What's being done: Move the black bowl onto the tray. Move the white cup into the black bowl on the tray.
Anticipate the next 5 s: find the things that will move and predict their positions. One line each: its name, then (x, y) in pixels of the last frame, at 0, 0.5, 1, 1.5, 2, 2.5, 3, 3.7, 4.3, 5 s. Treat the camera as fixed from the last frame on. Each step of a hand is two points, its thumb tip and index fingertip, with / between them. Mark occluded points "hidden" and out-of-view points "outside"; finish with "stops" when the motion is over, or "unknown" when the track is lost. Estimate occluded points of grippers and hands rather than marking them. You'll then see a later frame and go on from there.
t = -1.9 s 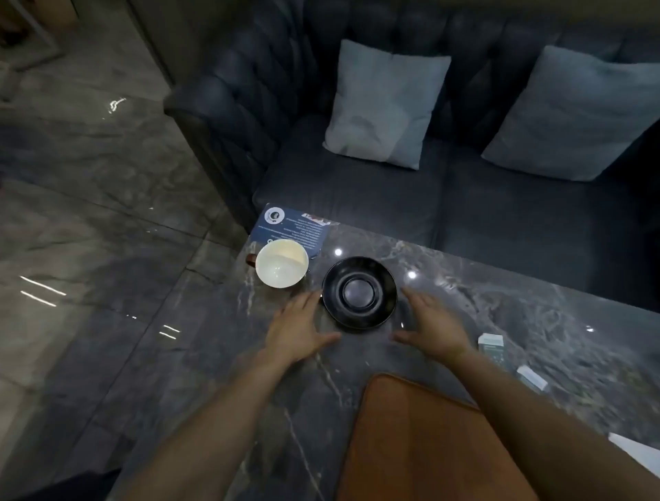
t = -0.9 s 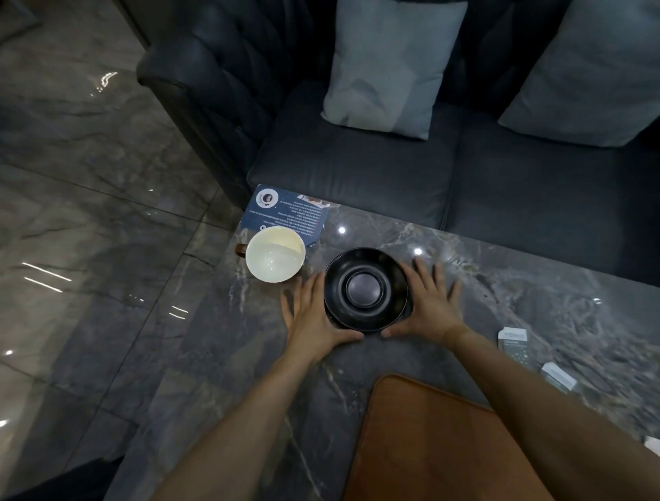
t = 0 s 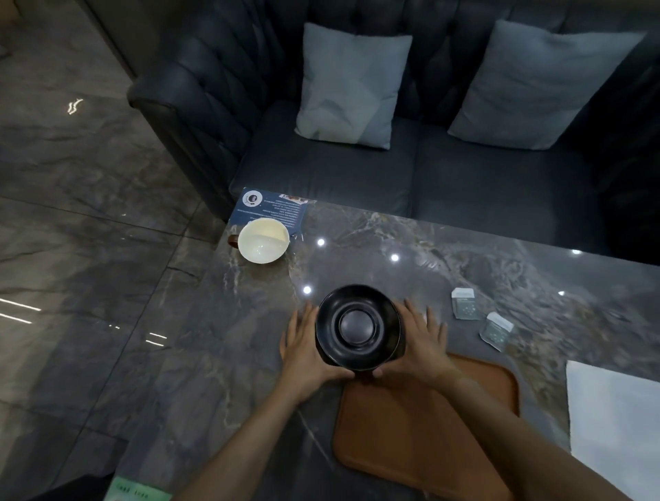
black bowl: (358, 327) (381, 397) (385, 404) (383, 402) (382, 400) (379, 405) stops
white cup: (263, 241) (263, 241) (263, 241) (263, 241) (263, 241) (263, 241) (263, 241) (263, 241) (262, 241) (270, 261)
left hand: (360, 378)/(321, 303) (374, 456)/(345, 358) (373, 460)/(351, 364) (369, 455)/(348, 363) (364, 456)/(342, 365) (321, 443)/(303, 411) (244, 384)/(242, 366) (219, 259)/(221, 246) (231, 244)/(233, 234) (237, 267)/(239, 257)
right hand: (373, 377)/(396, 302) (388, 456)/(425, 375) (385, 464)/(429, 389) (383, 463)/(429, 388) (398, 454)/(433, 391) (418, 434)/(423, 412) (343, 372)/(349, 359) (282, 281)/(299, 251) (257, 272)/(278, 227) (263, 295)/(288, 245)

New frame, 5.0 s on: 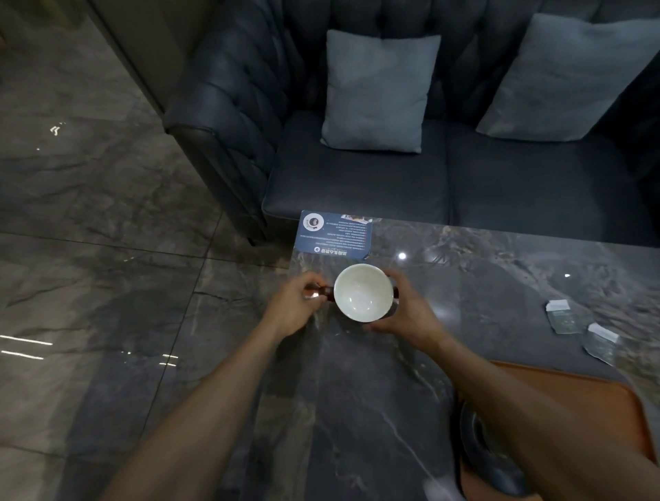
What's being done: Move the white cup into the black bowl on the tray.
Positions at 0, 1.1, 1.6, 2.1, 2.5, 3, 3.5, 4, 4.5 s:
white cup: (364, 293) (525, 426) (559, 462) (538, 455) (533, 449) (530, 444) stops
left hand: (324, 302)/(328, 292) (456, 420)/(460, 406) (497, 458)/(509, 450) (481, 450)/(485, 438) (476, 442)/(478, 428) (472, 433)/(477, 417) (470, 433)/(474, 420) (468, 463)/(462, 443) outside
right hand: (365, 333)/(380, 274) (526, 478)/(543, 398) outside/(566, 428) outside/(550, 420) outside/(551, 417) (535, 496)/(551, 418) (531, 496)/(548, 418) (555, 491)/(562, 443) outside

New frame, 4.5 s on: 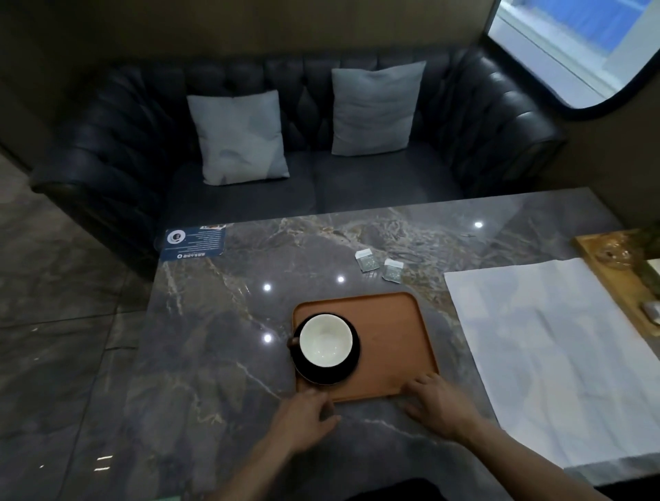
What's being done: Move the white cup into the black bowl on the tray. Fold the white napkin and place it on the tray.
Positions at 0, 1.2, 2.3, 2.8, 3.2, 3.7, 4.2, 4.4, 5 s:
white napkin: (557, 351) (557, 351) (531, 349) (539, 367) (549, 367) (551, 351) (544, 339) (539, 334) (523, 339)
left hand: (338, 414)/(329, 406) (539, 425)/(519, 404) (571, 494)/(531, 431) outside/(544, 475) (571, 482)/(559, 479) (551, 415)/(544, 413) (508, 342)/(514, 342) (500, 322)/(503, 322) (466, 302)/(476, 301)
right hand: (403, 400)/(403, 388) (629, 436)/(615, 409) outside/(659, 413) outside outside outside outside (659, 307)/(653, 305) (602, 281)/(594, 281)

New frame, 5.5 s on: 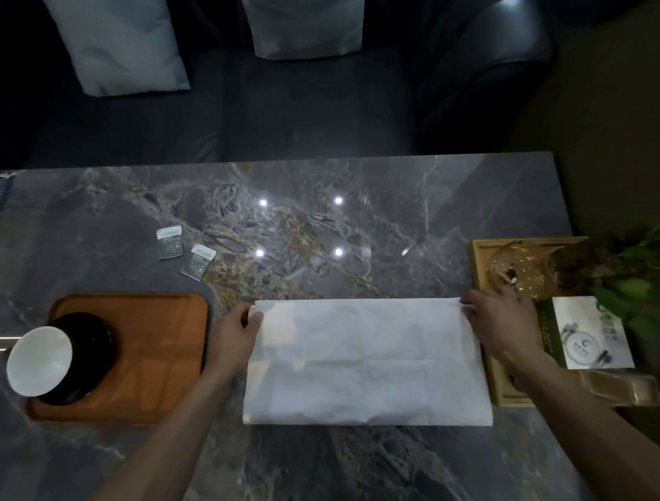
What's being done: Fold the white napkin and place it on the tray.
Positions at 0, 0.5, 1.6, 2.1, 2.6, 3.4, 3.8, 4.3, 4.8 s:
white napkin: (366, 362) (366, 361) (366, 358) (367, 356) (366, 357) (336, 360) (339, 362) (337, 361) (342, 385)
left hand: (258, 311)/(260, 316) (258, 309)/(257, 311) (362, 371)/(357, 339) (361, 373)/(357, 340) (296, 374)/(292, 338) (265, 379)/(257, 343) (246, 382)/(218, 361) (251, 366)/(236, 361) (241, 362)/(238, 375)
right hand: (472, 314)/(466, 308) (472, 314)/(469, 308) (372, 376)/(384, 338) (373, 377)/(388, 340) (424, 380)/(434, 344) (389, 385)/(403, 347) (420, 420)/(435, 381) (446, 448)/(460, 406) (446, 446)/(460, 406)

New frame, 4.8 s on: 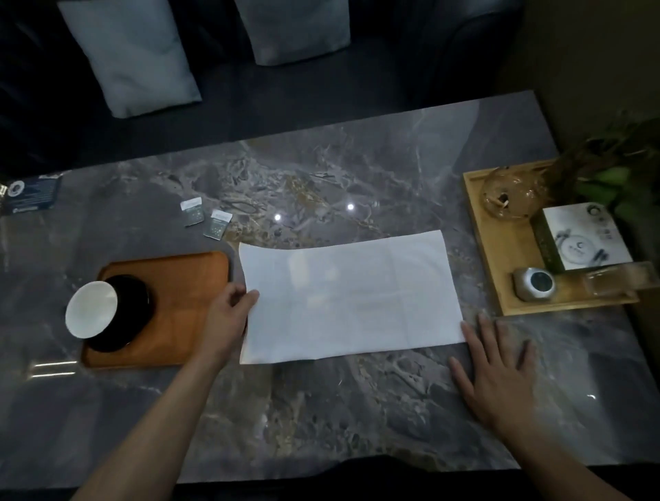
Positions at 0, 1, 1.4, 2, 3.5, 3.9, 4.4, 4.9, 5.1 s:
white napkin: (349, 299) (412, 285) (407, 283) (407, 282) (404, 285) stops
left hand: (258, 290)/(256, 301) (420, 274)/(414, 279) (443, 282)/(437, 281) (458, 277)/(442, 285) (376, 354)/(368, 346) (352, 352)/(354, 350) (361, 348)/(359, 345) (374, 284)/(361, 260) (381, 289)/(368, 262)
right hand: (455, 358)/(468, 327) (453, 361)/(469, 325) (450, 361)/(468, 325) (450, 363)/(468, 325) (453, 363)/(467, 333) (453, 362)/(468, 325) (461, 355)/(474, 321) (390, 278)/(394, 247) (402, 285)/(411, 254)

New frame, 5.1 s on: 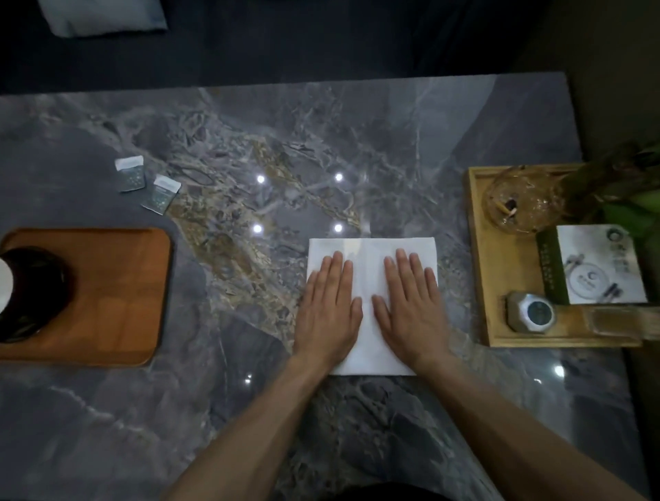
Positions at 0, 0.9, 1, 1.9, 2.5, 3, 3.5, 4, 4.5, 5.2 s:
white napkin: (373, 305) (373, 305) (373, 305) (373, 305) (376, 313) (373, 316) (371, 341) (374, 367) (374, 359) (374, 349)
left hand: (353, 298)/(342, 263) (356, 299)/(342, 261) (363, 313)/(354, 276) (329, 328)/(322, 283) (320, 253)/(326, 234) (310, 256)/(315, 249) (303, 283)/(305, 279) (302, 363)/(303, 353) (308, 377)/(307, 366) (312, 378)/(305, 369)
right hand: (378, 296)/(394, 259) (376, 309)/(391, 270) (370, 319)/(377, 280) (401, 334)/(415, 295) (406, 285)/(407, 233) (413, 270)/(416, 247) (435, 280)/(425, 272) (439, 351)/(430, 340) (428, 383)/(424, 372) (435, 380)/(428, 365)

